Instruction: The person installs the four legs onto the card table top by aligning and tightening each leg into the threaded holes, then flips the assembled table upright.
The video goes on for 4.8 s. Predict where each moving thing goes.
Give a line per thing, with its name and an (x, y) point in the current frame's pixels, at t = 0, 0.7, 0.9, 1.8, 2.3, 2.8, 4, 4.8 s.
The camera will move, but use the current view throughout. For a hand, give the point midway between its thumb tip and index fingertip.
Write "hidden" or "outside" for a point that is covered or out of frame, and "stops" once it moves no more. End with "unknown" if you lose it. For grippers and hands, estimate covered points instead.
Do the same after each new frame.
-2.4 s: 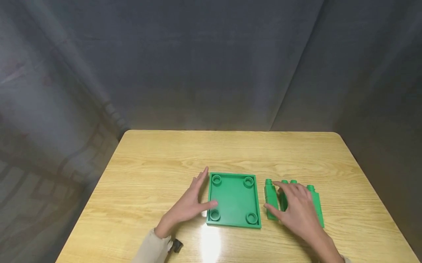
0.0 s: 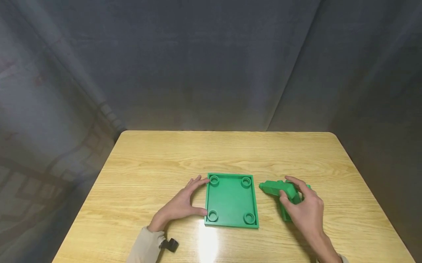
green table leg: (278, 189) (277, 185) (270, 182) (235, 172) (219, 170) (215, 171) stops
right hand: (289, 187) (287, 181) (278, 177) (238, 166) (218, 165) (213, 166) stops

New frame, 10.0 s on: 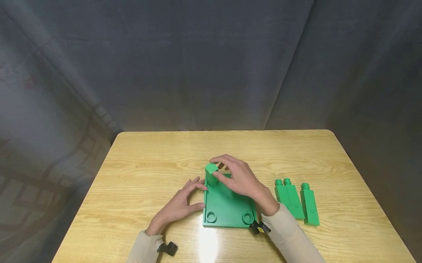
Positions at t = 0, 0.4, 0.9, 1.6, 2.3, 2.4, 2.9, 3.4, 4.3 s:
right hand: (214, 169) (214, 172) (213, 169) (212, 168) (211, 171) (211, 171) (219, 169) (249, 178) (280, 193)

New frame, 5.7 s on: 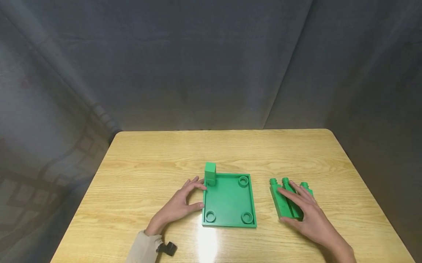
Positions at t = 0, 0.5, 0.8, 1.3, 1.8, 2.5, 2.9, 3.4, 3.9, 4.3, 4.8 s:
green table leg: (280, 199) (276, 197) (276, 198) (276, 198) (273, 196) (280, 191) (281, 193) (280, 196) (266, 185) (255, 177) (249, 171)
right hand: (283, 207) (280, 204) (280, 203) (277, 205) (280, 202) (296, 195) (297, 195) (296, 194) (281, 182) (265, 169) (257, 163)

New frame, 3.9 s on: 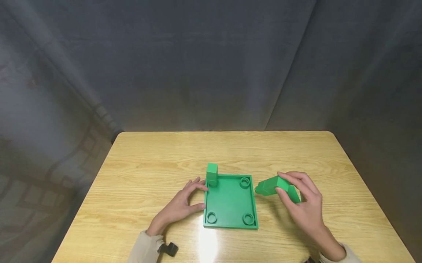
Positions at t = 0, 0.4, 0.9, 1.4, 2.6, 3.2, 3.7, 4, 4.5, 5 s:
green table leg: (272, 186) (260, 177) (253, 172) (250, 172) (249, 174) stops
right hand: (283, 183) (267, 171) (258, 164) (255, 164) (255, 167) stops

